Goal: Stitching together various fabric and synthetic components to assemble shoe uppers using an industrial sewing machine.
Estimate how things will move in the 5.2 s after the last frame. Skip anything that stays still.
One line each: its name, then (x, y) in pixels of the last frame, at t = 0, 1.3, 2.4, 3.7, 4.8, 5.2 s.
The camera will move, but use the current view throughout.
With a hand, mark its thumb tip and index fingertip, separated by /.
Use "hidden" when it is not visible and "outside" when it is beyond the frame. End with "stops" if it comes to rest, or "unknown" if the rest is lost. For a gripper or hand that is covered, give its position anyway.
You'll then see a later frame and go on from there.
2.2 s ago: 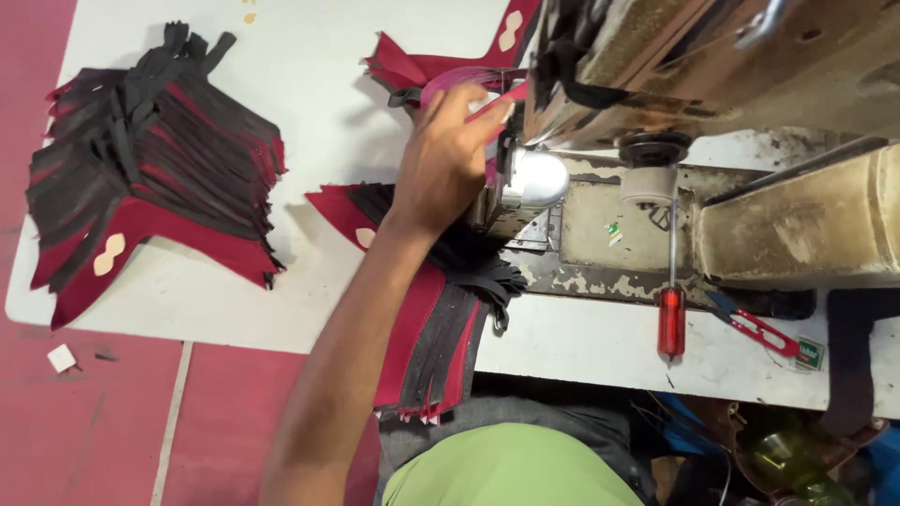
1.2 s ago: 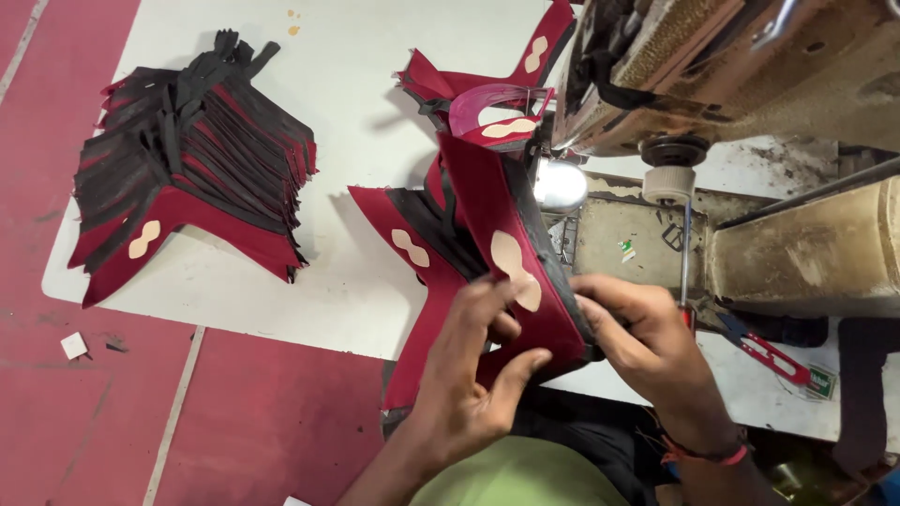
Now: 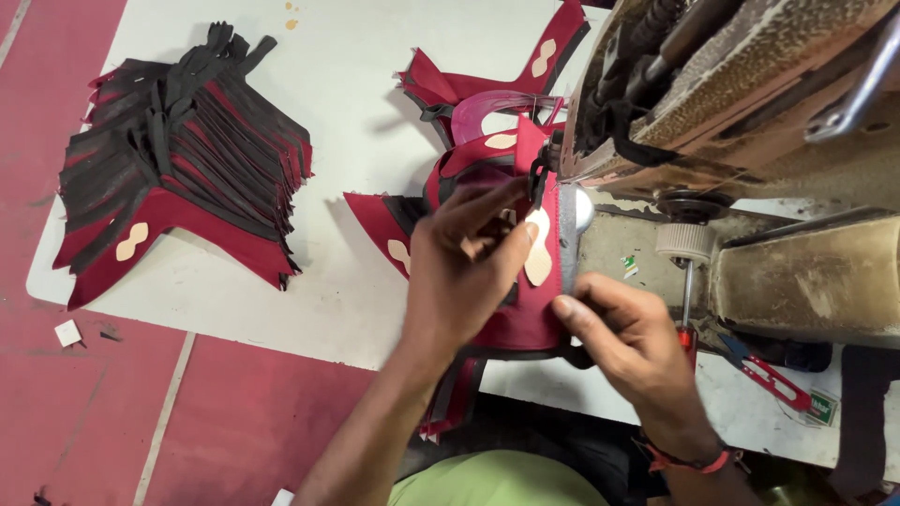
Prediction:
red shoe upper with black trim and beige patch: (532, 306) (471, 259) (534, 294) (563, 325) stops
thin beige sewing thread: hidden hidden hidden (696, 191) (615, 221) (618, 218)
left hand: (529, 232)/(534, 184) (483, 230)/(522, 181) (525, 249)/(526, 180) (645, 308)/(633, 319) (593, 247)/(556, 186) (594, 242)/(556, 204)
right hand: (562, 307)/(560, 327) (442, 286)/(460, 340) (576, 318)/(561, 331) (808, 421)/(801, 398) (729, 430)/(717, 404) (697, 426)/(682, 401)

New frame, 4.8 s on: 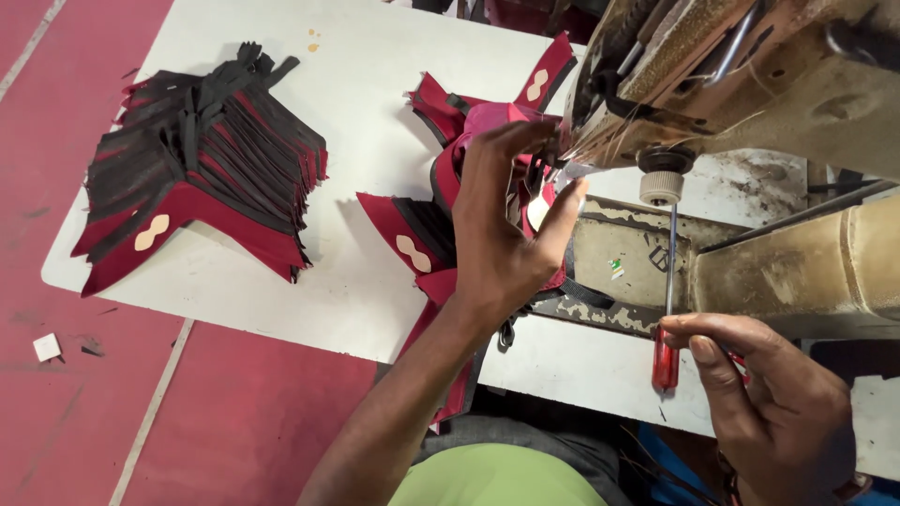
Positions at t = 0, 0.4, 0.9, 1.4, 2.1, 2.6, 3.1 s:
thin beige sewing thread: (598, 169) (600, 169) (600, 165) (576, 208) (564, 276) (549, 293) (551, 288)
left hand: (581, 189)/(553, 129) (581, 185)/(552, 151) (583, 174)/(560, 150) (565, 223)/(561, 222) (537, 250)/(540, 246) (527, 301)/(539, 291) (523, 306)/(532, 297)
right hand: (696, 349)/(685, 328) (671, 351)/(657, 331) (653, 355)/(638, 336) (637, 358)/(620, 335) (607, 356)/(590, 332) (557, 339)/(547, 306) (675, 285)/(710, 263)

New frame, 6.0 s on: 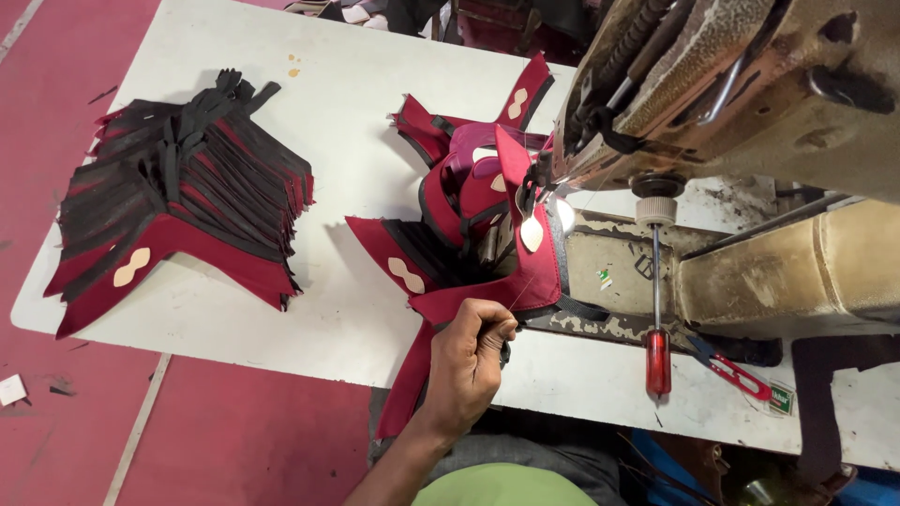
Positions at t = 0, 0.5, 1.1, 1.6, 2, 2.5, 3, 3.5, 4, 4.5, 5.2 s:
thin beige sewing thread: (523, 292) (459, 337) (470, 351) (511, 264) hidden hidden hidden hidden hidden hidden (544, 193)
left hand: (511, 327)/(508, 324) (462, 353)/(457, 302) (469, 358)/(474, 311) (506, 183)/(537, 191) (511, 151)/(532, 192) (512, 158)/(530, 195) (508, 160)/(516, 193) (490, 172)/(486, 199) (496, 161)/(498, 196) (516, 163)/(524, 175) (533, 165)/(537, 183)
right hand: (700, 423)/(712, 413) (463, 370)/(455, 327) (489, 365)/(471, 359) (515, 289)/(516, 288) (471, 167)/(456, 150) (519, 157)/(521, 141) (509, 176)/(527, 182) (527, 178)/(545, 179) (526, 156)/(525, 131) (545, 181)/(541, 149) (594, 347)/(576, 300)

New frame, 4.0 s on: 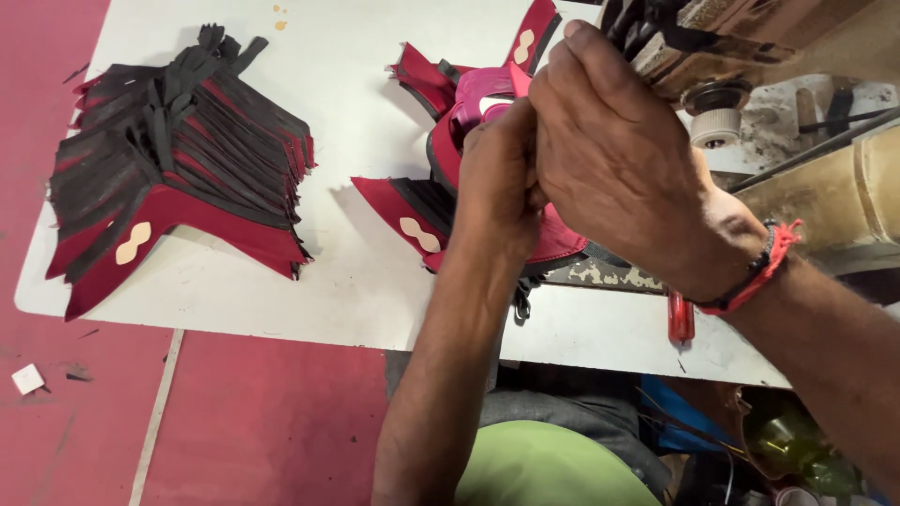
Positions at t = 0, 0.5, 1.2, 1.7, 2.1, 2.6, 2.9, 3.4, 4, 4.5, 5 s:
thin beige sewing thread: hidden hidden (585, 136) (568, 195) (556, 208) (528, 245) (527, 260) (535, 278) (552, 249) (567, 262) (569, 266)
left hand: (531, 101)/(537, 140) (550, 104)/(559, 117) (572, 104)/(575, 125) (553, 156)/(559, 167) (557, 178)/(555, 174) (530, 264)/(538, 257) (517, 268)/(533, 258) (532, 288)/(537, 284) (559, 271)/(572, 254) (546, 267)/(555, 265) (568, 290)/(580, 236)
right hand: (573, 90)/(570, 60) (591, 119)/(586, 82) (640, 299)/(622, 250) (637, 295)/(628, 262) (634, 302)/(625, 279) (544, 281)/(533, 222) (541, 272)/(532, 252) (542, 285)/(541, 281) (569, 264)/(570, 263) (592, 283)/(602, 249) (580, 276)/(580, 260)

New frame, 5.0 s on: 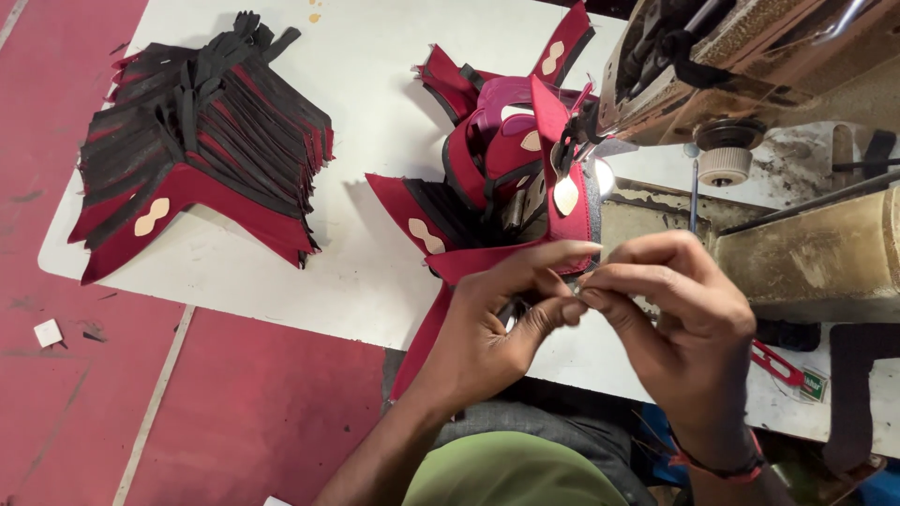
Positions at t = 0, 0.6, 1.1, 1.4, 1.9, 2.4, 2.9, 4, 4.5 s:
thin beige sewing thread: (578, 288) (622, 279) (616, 274) (587, 262) (575, 267) (585, 181) (609, 190) (592, 151) (585, 139)
left hand: (574, 313)/(594, 258) (624, 304)/(629, 295) (602, 298)/(608, 275) (588, 302)/(604, 280) (567, 303)/(586, 282) (564, 107)/(567, 75) (599, 113)/(615, 84) (570, 138)/(610, 108) (575, 131)/(611, 109)
right hand: (589, 299)/(591, 282) (640, 291)/(632, 283) (636, 278)/(633, 269) (628, 282)/(622, 276) (611, 281)/(598, 278) (636, 271)/(624, 253) (628, 284)/(616, 273) (595, 296)/(585, 294) (613, 300)/(602, 294)

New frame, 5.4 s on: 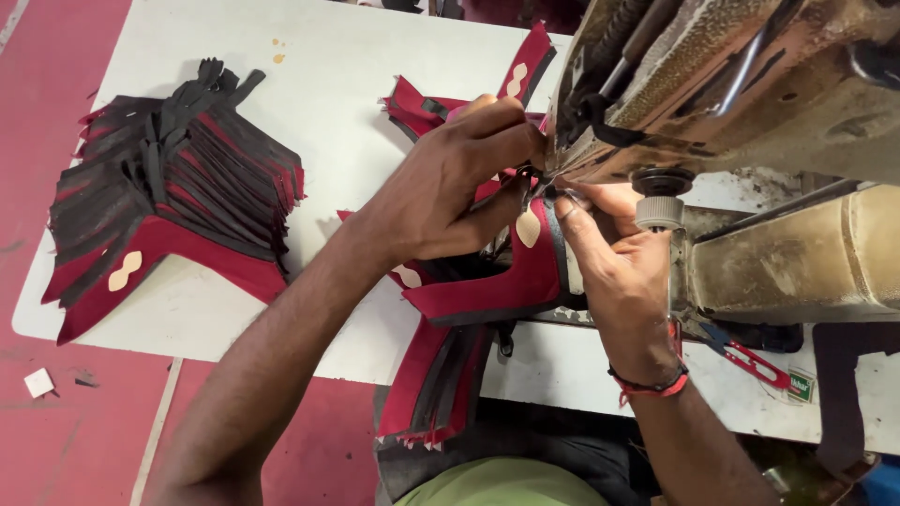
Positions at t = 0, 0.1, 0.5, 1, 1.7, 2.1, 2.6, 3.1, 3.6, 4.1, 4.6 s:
red thread snips: (752, 363) (752, 363) (752, 363) (752, 363) (752, 363) (752, 363) (752, 363) (752, 363) (752, 363) (730, 344) (812, 376)
thin beige sewing thread: (551, 180) (551, 179) (548, 179) (540, 173) (541, 201) (522, 201) (541, 233) (546, 216) (519, 279) (508, 275) (511, 257)
left hand: (508, 196)/(536, 172) (510, 195)/(539, 171) (518, 181)/(539, 165) (518, 190)/(525, 145) (521, 216)/(509, 190) (513, 217)/(502, 183) (512, 239)/(523, 220) (532, 256)/(547, 234) (515, 377)/(508, 371) (514, 344)/(531, 330) (523, 321)/(526, 318)
right hand: (564, 211)/(561, 191) (566, 210)/(563, 191) (563, 226)/(562, 179) (553, 220)/(546, 179) (559, 245)/(554, 205) (541, 223)/(525, 196) (569, 278)/(575, 279) (579, 267)/(548, 217) (586, 401)/(568, 364) (734, 359)/(738, 334) (812, 382)/(818, 362)

